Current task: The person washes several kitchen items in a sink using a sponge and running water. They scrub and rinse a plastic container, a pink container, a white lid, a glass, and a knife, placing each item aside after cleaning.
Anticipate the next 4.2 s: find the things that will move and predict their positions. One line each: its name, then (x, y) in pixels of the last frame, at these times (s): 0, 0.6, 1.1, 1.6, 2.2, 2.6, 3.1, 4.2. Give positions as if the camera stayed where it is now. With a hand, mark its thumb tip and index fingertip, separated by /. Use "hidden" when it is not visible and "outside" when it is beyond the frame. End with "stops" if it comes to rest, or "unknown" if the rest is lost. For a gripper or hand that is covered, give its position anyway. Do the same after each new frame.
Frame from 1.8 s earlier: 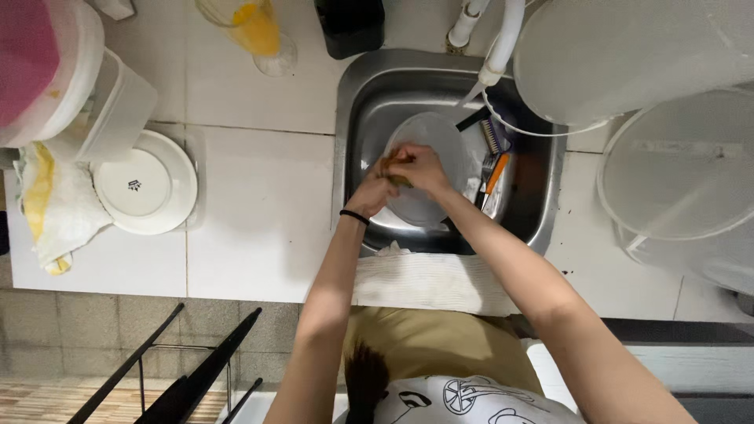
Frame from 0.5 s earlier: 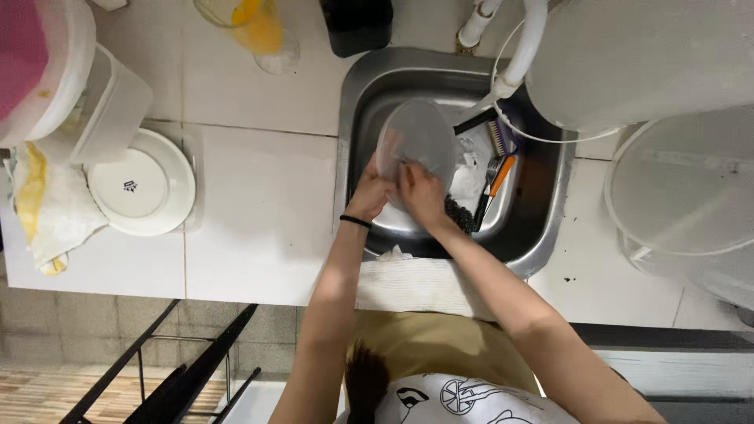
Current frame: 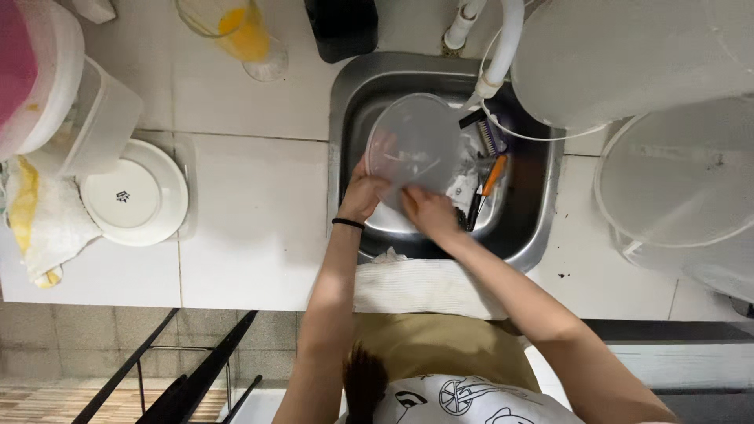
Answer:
translucent round lid with scuff marks: (413, 147) (435, 155) (449, 178) (415, 153) (419, 152) (415, 173) (414, 186) (440, 156)
yellow-orange sponge: (411, 193) (499, 189) (505, 225) (499, 149) (395, 183) (424, 134) (398, 131) (497, 189)
left hand: (393, 190)/(385, 134) (404, 155)/(405, 145) (402, 124)/(423, 138) (379, 138)/(391, 134) (381, 147)/(382, 146) (401, 151)/(404, 146) (411, 190)/(409, 143) (389, 148)/(392, 141)
right hand: (396, 202)/(405, 197) (480, 173)/(491, 173) (493, 229)/(497, 207) (493, 163)/(506, 136) (389, 196)/(389, 183) (419, 136)/(426, 133) (404, 135)/(398, 124) (497, 165)/(500, 164)

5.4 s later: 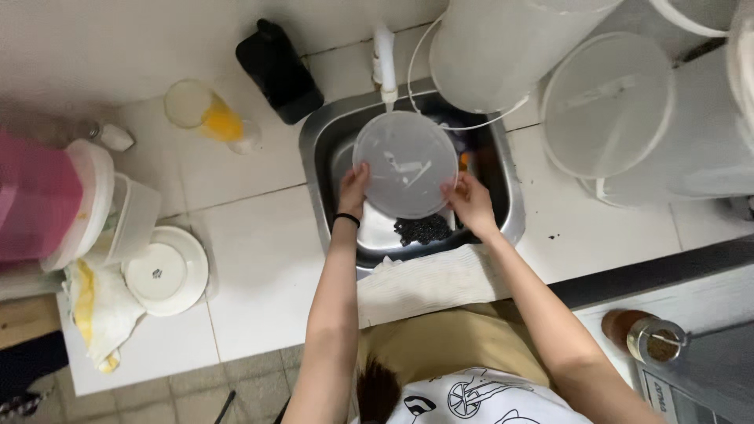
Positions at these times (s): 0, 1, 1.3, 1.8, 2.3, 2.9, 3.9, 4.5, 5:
translucent round lid with scuff marks: (405, 164) (592, 98) (595, 100) (596, 100) (473, 188) (418, 199) (434, 158) (454, 147) (423, 152)
translucent round lid with faint label: (608, 105) (607, 95) (607, 97) (607, 95) (470, 175) (391, 163) (376, 165) (375, 160) (366, 146)
left hand: (373, 154)/(357, 166) (383, 219)/(382, 207) (390, 226)/(391, 212) (397, 226)/(398, 213) (417, 187)/(420, 156) (376, 139)/(382, 126) (379, 154)/(386, 142) (380, 143)/(385, 136) (325, 149)/(333, 137)
right hand: (440, 187)/(445, 188) (594, 148)/(633, 155) (596, 146)/(636, 157) (593, 145)/(637, 148) (526, 207)/(526, 192) (442, 191)/(439, 182) (387, 157)/(392, 148) (401, 143)/(399, 139) (461, 77)/(446, 104)

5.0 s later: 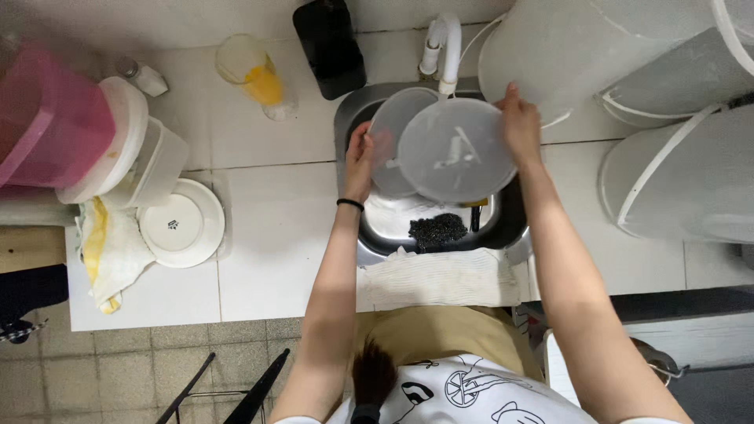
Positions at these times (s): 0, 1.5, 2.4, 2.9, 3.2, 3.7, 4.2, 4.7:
translucent round lid with scuff marks: (457, 151) (642, 145) (613, 141) stops
translucent round lid with faint label: (401, 135) (656, 145) hidden hidden hidden hidden hidden hidden
pink plastic container: (49, 122) (49, 122) (49, 122) (49, 122) (27, 105) (301, 161) (419, 147) (403, 138)
left hand: (365, 131)/(373, 120) (416, 210)/(419, 207) (395, 207)/(400, 196) (87, 190)/(36, 189) (45, 164)/(18, 141) (280, 244)/(281, 246) (384, 174)/(375, 151) (332, 228)/(337, 215)
right hand: (514, 83)/(490, 108) (661, 156)/(707, 152) (635, 163)/(702, 142) (580, 181)/(614, 162) (542, 199)/(558, 178) (470, 229)/(470, 208) (463, 156)/(455, 156) (439, 140)/(441, 138)

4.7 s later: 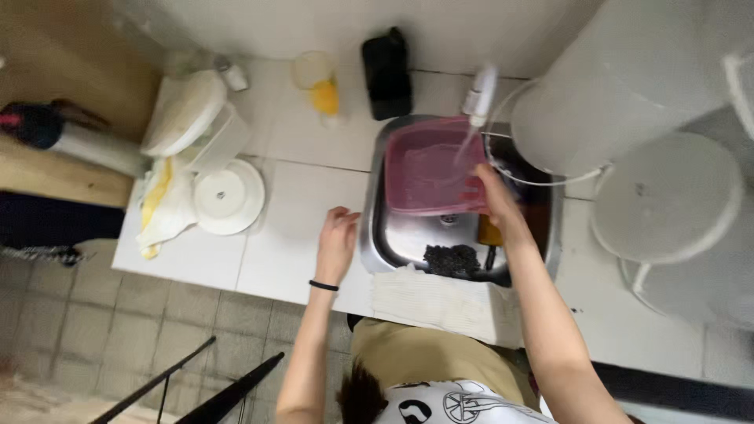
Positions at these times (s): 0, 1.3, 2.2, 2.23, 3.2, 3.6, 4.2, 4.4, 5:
pink plastic container: (435, 166) (262, 161) (345, 89) (343, 89) (343, 95) stops
glass with orange juice: (319, 87) (315, 79) (414, 193) (408, 193) (295, 159) stops
translucent round lid with tape strip: (183, 113) (183, 113) (183, 113) (183, 113) (154, 115) (236, 252) (315, 253) (381, 247) (433, 203)
white round lid: (199, 121) (199, 121) (199, 121) (199, 121) (178, 110) (266, 242) (307, 234) (308, 242) (308, 242)
left hand: (354, 231)/(360, 221) (259, 192)/(215, 171) (311, 86)/(304, 95) (309, 85)/(302, 94) (168, 154)/(154, 140) (242, 307)/(235, 299) (322, 304)/(328, 292) (382, 307)/(392, 293) (407, 209)/(397, 192)
right hand: (466, 169)/(469, 171) (290, 99)/(318, 44) (388, 217)/(439, 168) (381, 214)/(430, 168) (299, 194)/(335, 141) (389, 241)/(390, 240) (386, 253)/(388, 241) (417, 237)/(428, 226) (477, 185)/(479, 193)

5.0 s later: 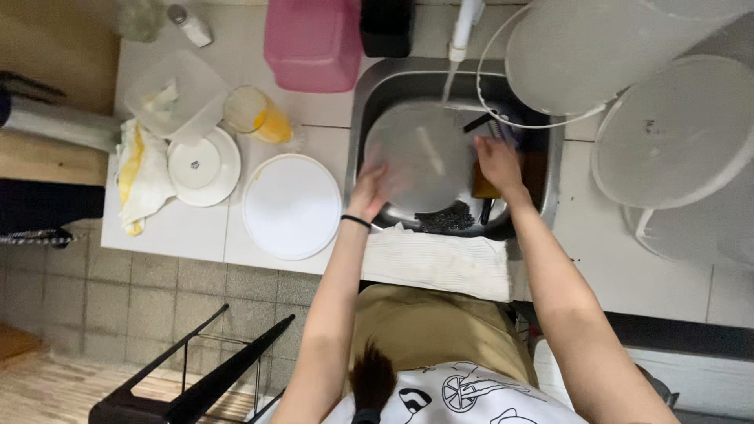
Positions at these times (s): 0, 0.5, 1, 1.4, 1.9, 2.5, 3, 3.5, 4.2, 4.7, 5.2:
yellow-orange sponge: (484, 183) (476, 149) (408, 135) (392, 153) (381, 154) (381, 153) (377, 157) (408, 150) (477, 151) (445, 171) (458, 156)
translucent round lid with tape strip: (419, 157) (400, 175) (408, 174) (413, 181) (415, 179) (410, 180) (422, 184) (425, 173) (408, 167) (416, 168) (388, 164)
left hand: (390, 165)/(380, 147) (383, 189)/(380, 159) (394, 178)/(397, 138) (391, 196)/(393, 151) (382, 176)/(385, 157) (390, 189)/(384, 138) (397, 189)/(375, 153) (403, 174)/(407, 156) (420, 201)/(444, 172) (420, 197)/(433, 157) (358, 163)/(347, 138)
right hand: (466, 133)/(471, 142) (470, 162)/(483, 136) (402, 147)/(416, 117) (394, 156)/(387, 145) (379, 174)/(370, 165) (386, 148)/(383, 147) (386, 147)/(387, 144) (394, 157)/(417, 154) (471, 124)/(492, 138) (447, 160)/(443, 168) (453, 145)/(469, 123)

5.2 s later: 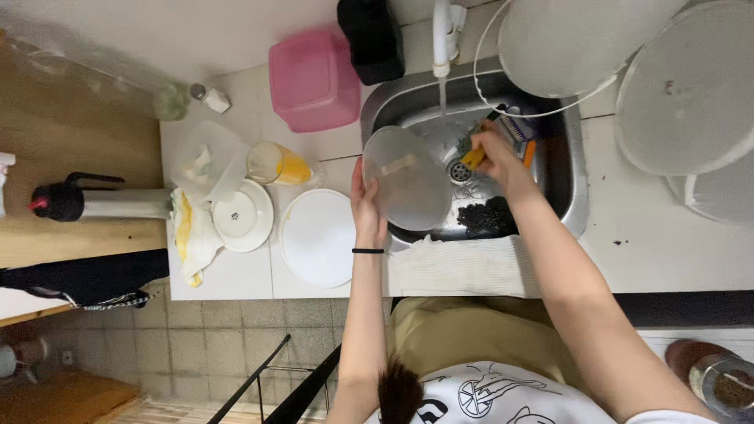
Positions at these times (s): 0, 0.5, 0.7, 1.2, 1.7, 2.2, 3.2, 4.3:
yellow-orange sponge: (474, 157) (443, 103) (432, 122) (455, 120) (430, 141) (405, 171) (408, 156) (399, 165)
translucent round lid with tape strip: (406, 178) (403, 189) (409, 178) (410, 184) (424, 174) (434, 172) (446, 162) (417, 170)
left hand: (376, 183)/(362, 161) (376, 204)/(361, 179) (389, 201)/(372, 168) (394, 197)/(377, 168) (397, 182)/(379, 153) (388, 146)/(408, 146) (385, 143)/(413, 148) (396, 169)/(383, 143)
right hand: (466, 147)/(480, 121) (429, 95)/(442, 102) (420, 117)/(430, 129) (445, 103)/(451, 134) (429, 140)/(433, 129) (403, 177)/(396, 158) (405, 157)/(397, 151) (400, 170)/(392, 158)

